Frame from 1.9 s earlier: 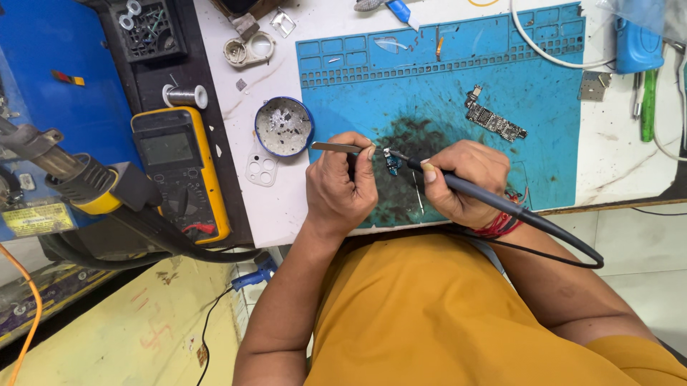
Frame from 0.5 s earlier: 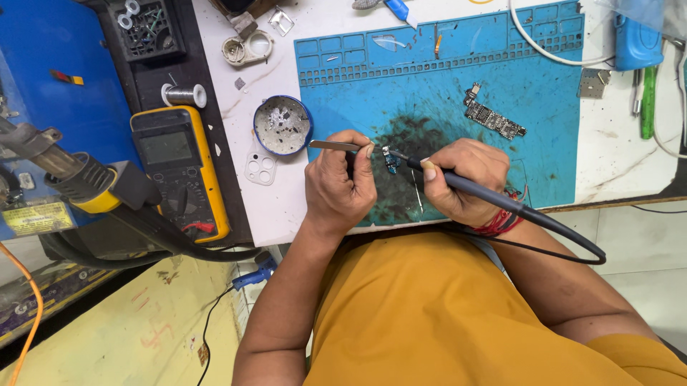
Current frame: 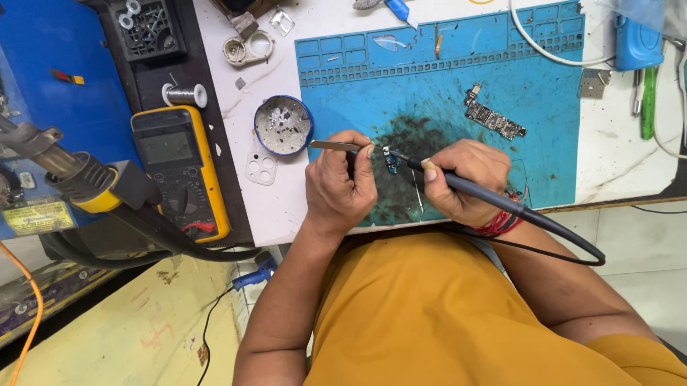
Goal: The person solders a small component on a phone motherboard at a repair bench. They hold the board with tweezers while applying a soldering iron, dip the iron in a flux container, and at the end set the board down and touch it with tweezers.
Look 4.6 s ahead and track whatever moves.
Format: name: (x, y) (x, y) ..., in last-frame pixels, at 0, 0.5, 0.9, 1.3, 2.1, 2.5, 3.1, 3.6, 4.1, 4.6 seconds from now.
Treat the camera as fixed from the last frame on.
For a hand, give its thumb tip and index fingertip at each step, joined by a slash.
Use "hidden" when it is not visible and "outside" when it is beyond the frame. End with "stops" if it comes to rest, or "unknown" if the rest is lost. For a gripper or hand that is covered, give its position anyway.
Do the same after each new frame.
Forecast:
black and grey soldering iron: (462, 183) (461, 185) (460, 185) (462, 185) (459, 182) (459, 180) (454, 163) (457, 155) stops
metal tweezers: (345, 147) (346, 146) (345, 147) (346, 147) (347, 148) (347, 144) (340, 124) (359, 116) stops
left hand: (367, 146)/(362, 142) (367, 147)/(363, 143) (367, 147)/(363, 143) (367, 146)/(362, 142) (367, 145)/(362, 143) (368, 143)/(362, 140) (359, 131)/(352, 114) outside outside outside
right hand: (428, 161)/(435, 166) (428, 160)/(436, 167) (427, 163)/(435, 168) (427, 162)/(435, 167) (425, 159)/(432, 164) (426, 157)/(432, 160) (423, 150)/(433, 133) (431, 139)/(435, 120) (429, 139)/(435, 119) (425, 142)/(432, 123)

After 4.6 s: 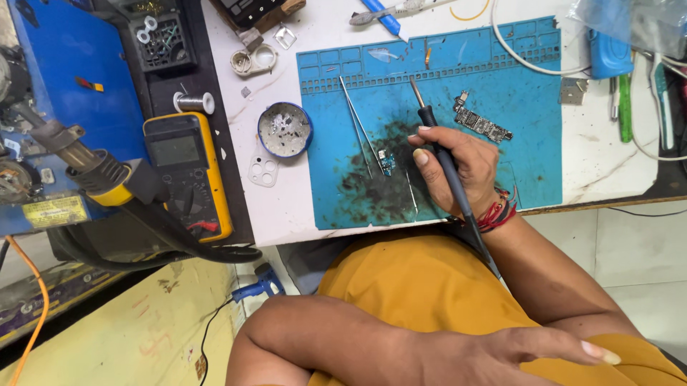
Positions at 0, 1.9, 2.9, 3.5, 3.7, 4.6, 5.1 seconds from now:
black and grey soldering iron: (447, 163) (449, 155) (447, 149) (446, 152) (451, 154) (457, 181) (456, 180)
metal tweezers: (356, 124) (356, 124) (348, 116) (331, 126) (319, 153) (343, 157) (343, 154)
left hand: outside outside (358, 128)/(339, 133) (343, 147)/(336, 120) (337, 160)/(334, 146) (364, 155)/(360, 147) (365, 155)/(361, 145)
right hand: (419, 149)/(425, 131) (426, 151)/(437, 120) (424, 140)/(434, 117) (423, 142)/(433, 120) (424, 146)/(434, 126) (425, 167)/(430, 170) (425, 167)/(430, 170)

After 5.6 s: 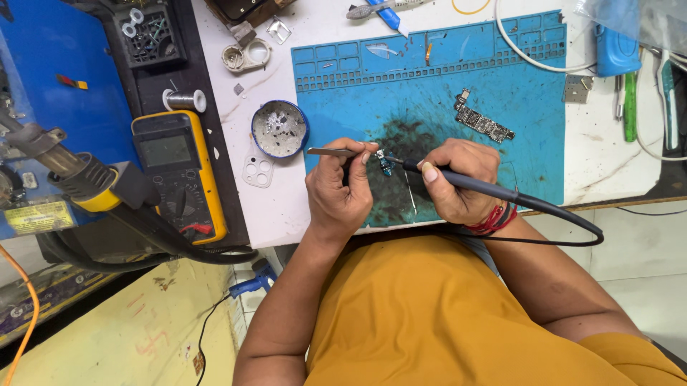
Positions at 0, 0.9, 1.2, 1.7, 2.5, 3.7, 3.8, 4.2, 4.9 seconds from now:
metal tweezers: (341, 152) (297, 18) (303, 26) (297, 20) (293, 33) (303, 32) (295, 33) (290, 29) hidden
left hand: (363, 151)/(359, 144) (305, 39)/(286, 41) (309, 44)/(291, 51) (305, 37)/(287, 44) (303, 51)/(287, 56) (306, 55)/(291, 57) (301, 53)/(285, 55) (296, 49)/(280, 50) outside

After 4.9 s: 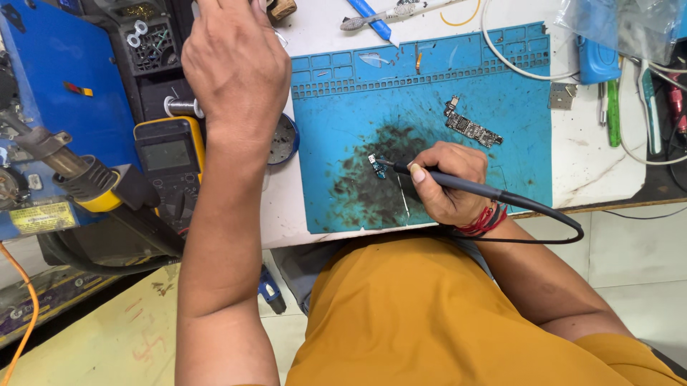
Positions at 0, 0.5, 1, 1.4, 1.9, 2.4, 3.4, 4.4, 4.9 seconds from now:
metal tweezers: hidden hidden (301, 39) (305, 72) (311, 112) (316, 151) (335, 152) stops
left hand: (254, 7)/(243, 1) outside/(248, 6) (304, 67)/(288, 69) (312, 71)/(299, 74) (337, 133)/(335, 119) (351, 151)/(346, 143) (362, 153)/(357, 150) stops

